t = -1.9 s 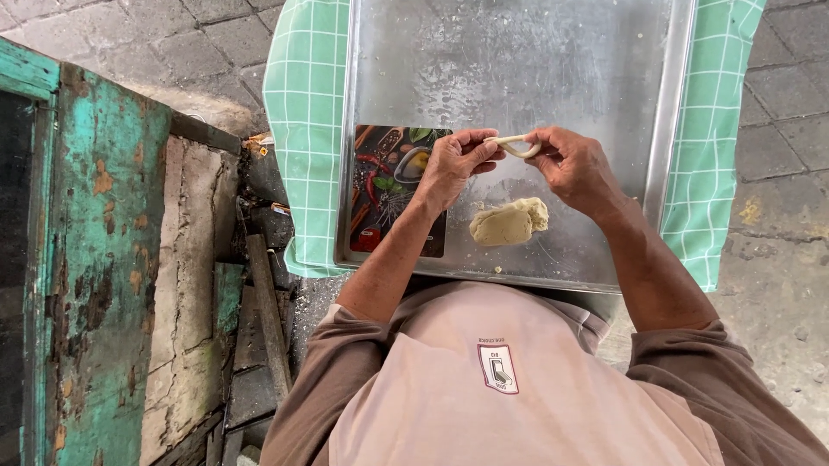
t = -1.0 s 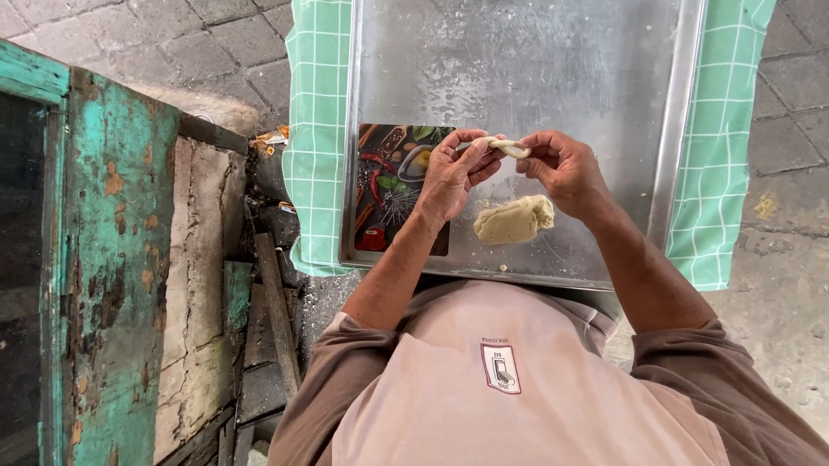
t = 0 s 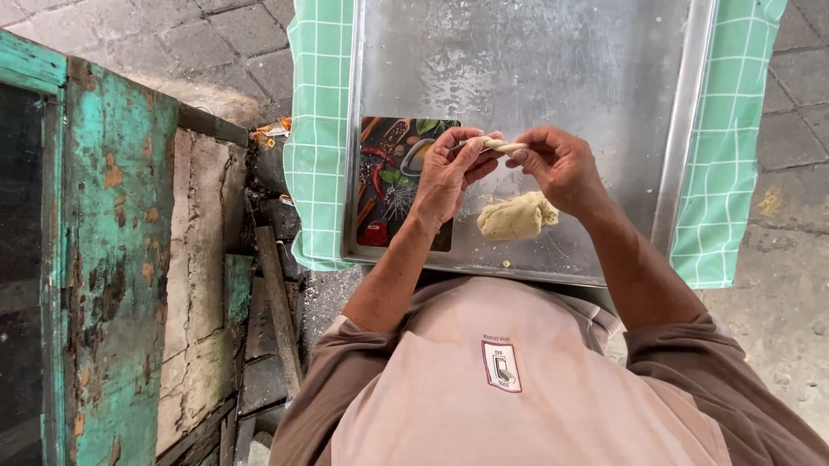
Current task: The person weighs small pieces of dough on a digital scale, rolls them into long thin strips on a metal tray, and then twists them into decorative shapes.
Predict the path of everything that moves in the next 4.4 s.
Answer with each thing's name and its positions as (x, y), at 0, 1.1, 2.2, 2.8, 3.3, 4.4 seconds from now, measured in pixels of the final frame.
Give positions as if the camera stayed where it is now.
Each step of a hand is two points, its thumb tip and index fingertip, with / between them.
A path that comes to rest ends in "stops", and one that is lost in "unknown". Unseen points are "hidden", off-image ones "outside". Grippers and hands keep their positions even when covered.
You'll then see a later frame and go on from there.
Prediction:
twisted dough strip: (503, 146) (489, 143) (383, 39) (379, 53) (378, 64) (371, 65)
left hand: (479, 138)/(481, 133) (462, 143)/(465, 138) (382, 69)/(379, 75) (370, 78)/(374, 91) (370, 89)/(373, 105) (367, 99)/(372, 115)
right hand: (514, 151)/(518, 143) (511, 143)/(509, 138) (386, 14)/(398, 27) (373, 27)/(390, 40) (376, 38)/(374, 36) (383, 70)/(372, 71)

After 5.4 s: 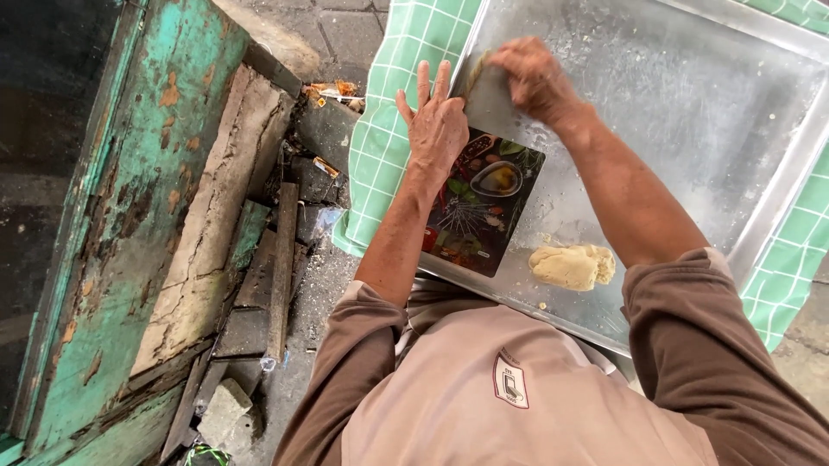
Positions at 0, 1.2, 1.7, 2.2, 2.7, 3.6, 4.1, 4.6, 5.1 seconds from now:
large dough lump: (571, 265) (571, 265) (571, 265) (571, 265) (571, 265) (589, 256) (588, 258) (588, 261) (570, 258)
small dough piece: hidden hidden hidden hidden hidden hidden hidden (610, 222) (528, 201)
left hand: (454, 113)/(461, 125) (455, 122)/(457, 131) (450, 119)/(464, 108) (442, 111)/(449, 90) (450, 150)/(456, 143) (582, 278)/(603, 247) (585, 275)/(600, 245) (595, 260)/(610, 213) (527, 202)/(530, 193)
right hand: (498, 76)/(489, 65) (505, 52)/(479, 49) (523, 65)/(488, 33) (519, 87)/(505, 62) (579, 196)/(574, 177) (620, 253)/(607, 245) (617, 253)/(614, 249) (609, 238)/(617, 218) (565, 251)/(569, 233)

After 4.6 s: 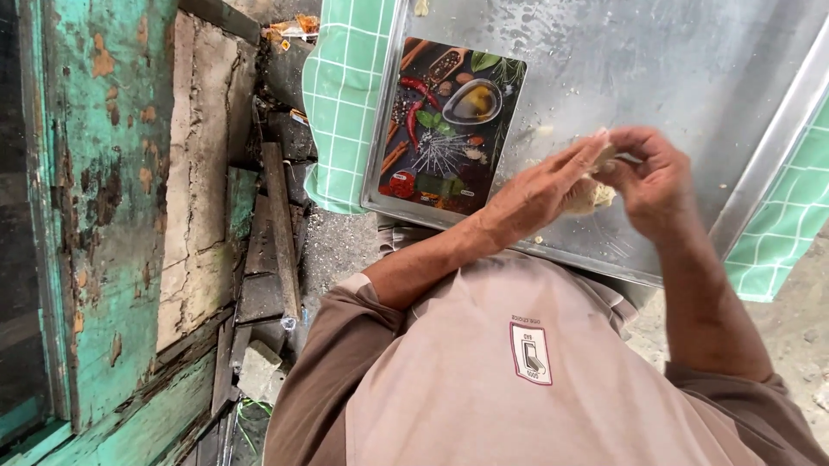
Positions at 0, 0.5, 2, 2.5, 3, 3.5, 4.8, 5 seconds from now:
large dough lump: (579, 193) (557, 194) (562, 194) stops
small dough piece: (601, 145) (502, 134) (425, 131) (430, 130) (420, 110) (431, 120) stops
left hand: (586, 191)/(598, 135) (500, 135)/(504, 124) (405, 127)/(392, 82) (431, 146)/(430, 118) (422, 118)/(417, 103) (431, 126)/(427, 121) (412, 113)/(405, 98) (409, 113)/(405, 98)
right hand: (601, 164)/(609, 139) (549, 186)/(553, 165) (570, 207)/(577, 175) (572, 226)/(582, 172) (574, 220)/(584, 172) (573, 216)/(584, 170) (573, 215)/(585, 167) (584, 214)/(591, 163)

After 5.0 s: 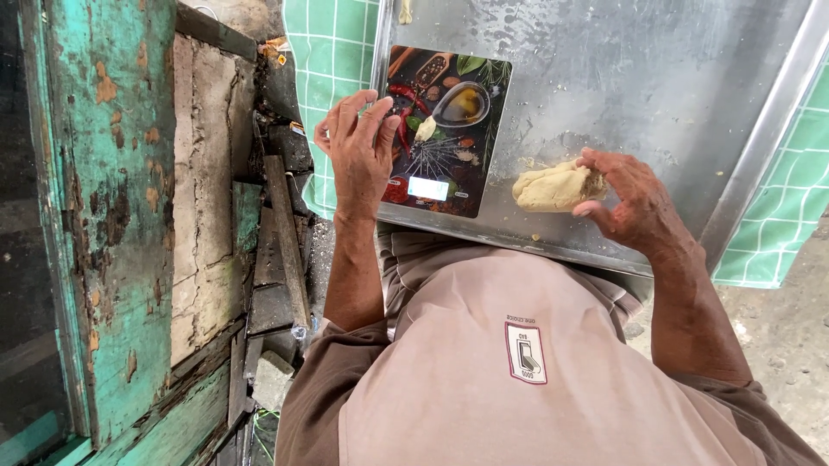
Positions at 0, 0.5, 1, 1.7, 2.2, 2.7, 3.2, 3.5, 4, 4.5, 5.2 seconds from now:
small dough piece: (426, 128) (426, 128) (459, 144) (526, 193) (422, 128) (415, 120) (415, 120) (415, 120) (415, 121) (524, 174) (548, 170)
left hand: (398, 119)/(393, 104) (406, 117)/(404, 109) (461, 151)/(456, 139) (524, 197)/(531, 188) (429, 130)/(418, 102) (404, 122)/(395, 90) (411, 122)/(403, 96) (417, 129)/(411, 110) (416, 138)/(412, 116) (510, 186)/(515, 168) (543, 177)/(548, 170)
right hand: (578, 208)/(583, 157) (596, 166)/(599, 147) (580, 163)/(579, 157) (542, 199)/(548, 185) (576, 177)/(575, 144) (603, 159)/(600, 142) (609, 154)/(605, 139) (609, 155)/(605, 140) (607, 156)/(603, 141) (530, 182)/(533, 165) (547, 183)/(556, 172)

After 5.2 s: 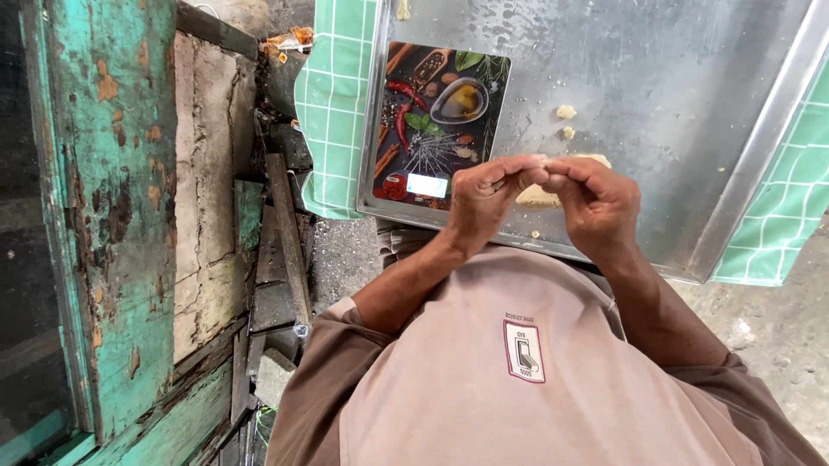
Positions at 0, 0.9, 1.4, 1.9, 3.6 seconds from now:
large dough lump: (557, 183) (557, 183) (576, 178) (576, 173) (561, 180)
small dough piece: (544, 166) (664, 146) hidden hidden hidden
left hand: (539, 173)/(544, 166) (559, 127)/(562, 137) (586, 219)/(590, 173) (568, 190)/(599, 169) (383, 32)/(373, 4)
right hand: (543, 179)/(553, 168) (671, 156)/(663, 135) (647, 136)/(669, 96) (656, 25)/outside unknown

